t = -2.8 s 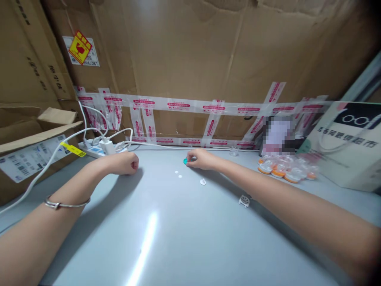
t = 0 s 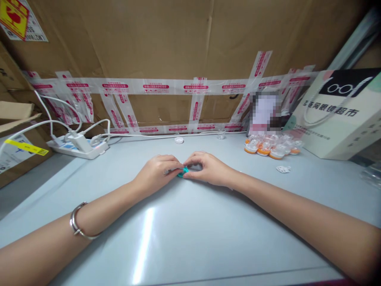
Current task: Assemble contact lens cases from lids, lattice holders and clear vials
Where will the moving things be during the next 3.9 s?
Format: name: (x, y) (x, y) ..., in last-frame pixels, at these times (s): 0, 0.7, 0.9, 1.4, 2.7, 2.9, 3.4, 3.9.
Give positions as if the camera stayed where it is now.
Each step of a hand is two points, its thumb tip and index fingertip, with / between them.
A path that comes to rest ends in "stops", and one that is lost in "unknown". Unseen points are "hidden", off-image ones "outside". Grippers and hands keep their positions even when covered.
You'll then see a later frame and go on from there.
left hand: (181, 170)/(184, 172) (176, 174)/(185, 174) (177, 175)/(187, 174) (178, 173)/(188, 170) (177, 176)/(187, 173) (178, 176)/(187, 173) (171, 166)/(178, 165) (159, 161)/(165, 160)
right hand: (184, 176)/(182, 170) (192, 169)/(186, 168) (190, 170)/(185, 171) (189, 170)/(184, 171) (191, 174)/(182, 175) (190, 173)/(183, 174) (185, 175)/(184, 176) (184, 177)/(182, 167)

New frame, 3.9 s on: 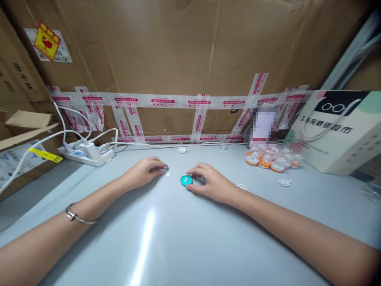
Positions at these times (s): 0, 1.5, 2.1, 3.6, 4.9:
small white disc: (166, 169) (183, 182) stops
small white disc: (168, 174) hidden hidden (165, 175) (187, 181)
left hand: (164, 171)/(169, 169) (180, 182)/(186, 181) (178, 191)/(185, 191) (165, 174)/(165, 176) (186, 188)/(186, 181)
right hand: (188, 188)/(186, 177) (188, 189)/(183, 181) (189, 189)/(183, 181) (194, 166)/(192, 166) (191, 182)/(188, 185)

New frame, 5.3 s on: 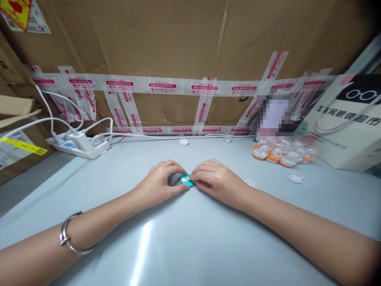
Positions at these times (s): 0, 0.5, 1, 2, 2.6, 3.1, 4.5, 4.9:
teal round lid: (187, 181) (187, 181) (186, 181) (193, 187) stops
white round inner cap: (184, 142) (184, 142) (184, 142) (186, 142) (193, 180) (189, 169) (190, 180) (190, 182)
left hand: (188, 186)/(188, 178) (188, 186)/(189, 177) (188, 187)/(188, 177) (190, 146)/(186, 144) (192, 185)/(199, 174) (186, 168)/(191, 162) (188, 183)/(199, 174) (190, 189)/(196, 180)
right hand: (195, 181)/(190, 184) (201, 179)/(190, 180) (203, 184)/(189, 185) (217, 158)/(215, 162) (212, 165)/(208, 168) (212, 167)/(207, 170) (207, 170)/(202, 172) (207, 170)/(202, 172)

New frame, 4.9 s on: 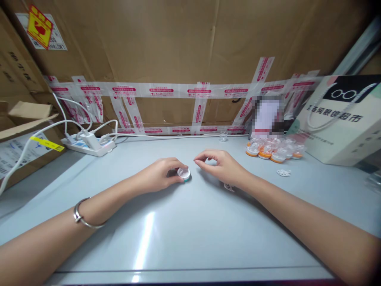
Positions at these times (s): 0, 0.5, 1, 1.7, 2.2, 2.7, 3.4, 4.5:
teal round lid: (186, 178) (186, 164) (187, 165) (186, 166) (183, 179) (184, 174) (183, 176) (179, 175)
white round inner cap: (184, 172) (181, 160) (183, 164) (182, 166) (181, 174) (182, 170) stops
white lattice holder frame: (284, 172) (284, 172) (284, 172) (284, 172) (284, 172) (284, 172) (242, 153) (176, 155)
left hand: (184, 179)/(190, 172) (184, 167)/(185, 158) (184, 172)/(185, 158) (183, 173)/(183, 164) (181, 181)/(187, 175) (181, 177)/(188, 164) (180, 178)/(186, 168) (178, 164)/(177, 148)
right hand: (198, 163)/(194, 164) (190, 163)/(184, 163) (191, 161)/(184, 161) (189, 164)/(184, 165) (202, 148)/(201, 155) (267, 138)/(277, 144) (238, 151)/(245, 151) (222, 149)/(221, 149)

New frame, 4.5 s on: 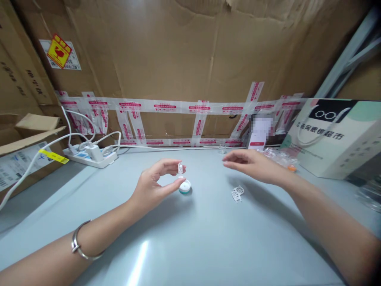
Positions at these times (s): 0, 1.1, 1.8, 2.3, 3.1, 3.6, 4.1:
white lattice holder frame: (180, 169) (195, 194) (192, 182) (184, 174) (186, 176) stops
white lattice basket: (239, 191) (198, 182) (194, 172) (190, 170) (189, 174) stops
left hand: (183, 179)/(183, 163) (195, 202)/(199, 188) (193, 192)/(194, 176) (188, 182)/(186, 166) (190, 183)/(189, 170) (188, 183)/(190, 177) (191, 186)/(188, 169)
right hand: (223, 164)/(222, 163) (195, 177)/(194, 178) (192, 172)/(185, 166) (194, 169)/(190, 165) (191, 173)/(186, 169) (188, 176)/(188, 173) (189, 175)/(186, 173)

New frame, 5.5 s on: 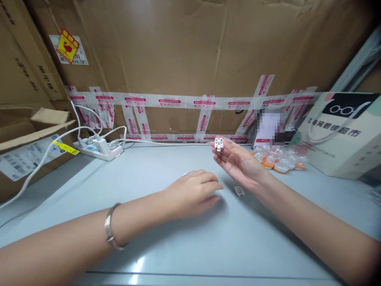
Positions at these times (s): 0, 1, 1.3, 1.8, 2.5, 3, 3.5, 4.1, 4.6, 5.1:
white lattice holder frame: (218, 144) (195, 165) (190, 165) (189, 169) (189, 173) (189, 173) (188, 172) (188, 173) (182, 161) (186, 169)
white lattice basket: (219, 143) (195, 165) (190, 165) (189, 169) (189, 173) (189, 173) (188, 172) (188, 173) (182, 161) (186, 169)
white lattice basket: (239, 191) (187, 163) (183, 162) (185, 168) (187, 172) (188, 173) (187, 172) (187, 172) (181, 161) (186, 169)
left hand: (219, 198)/(226, 191) (185, 162)/(188, 161) (186, 167)/(187, 159) (183, 172)/(189, 168) (184, 174)/(192, 169) (183, 174)/(191, 170) (184, 174)/(190, 170) (187, 175)/(195, 170) (186, 162)/(183, 162) (188, 172)/(189, 170)
right hand: (223, 140)/(221, 138) (196, 160)/(193, 159) (190, 160)/(185, 160) (191, 168)/(184, 166) (192, 172)/(183, 169) (191, 174)/(183, 168) (191, 173)/(186, 164) (187, 172)/(185, 172) (196, 157)/(190, 165) (189, 188)/(187, 176)

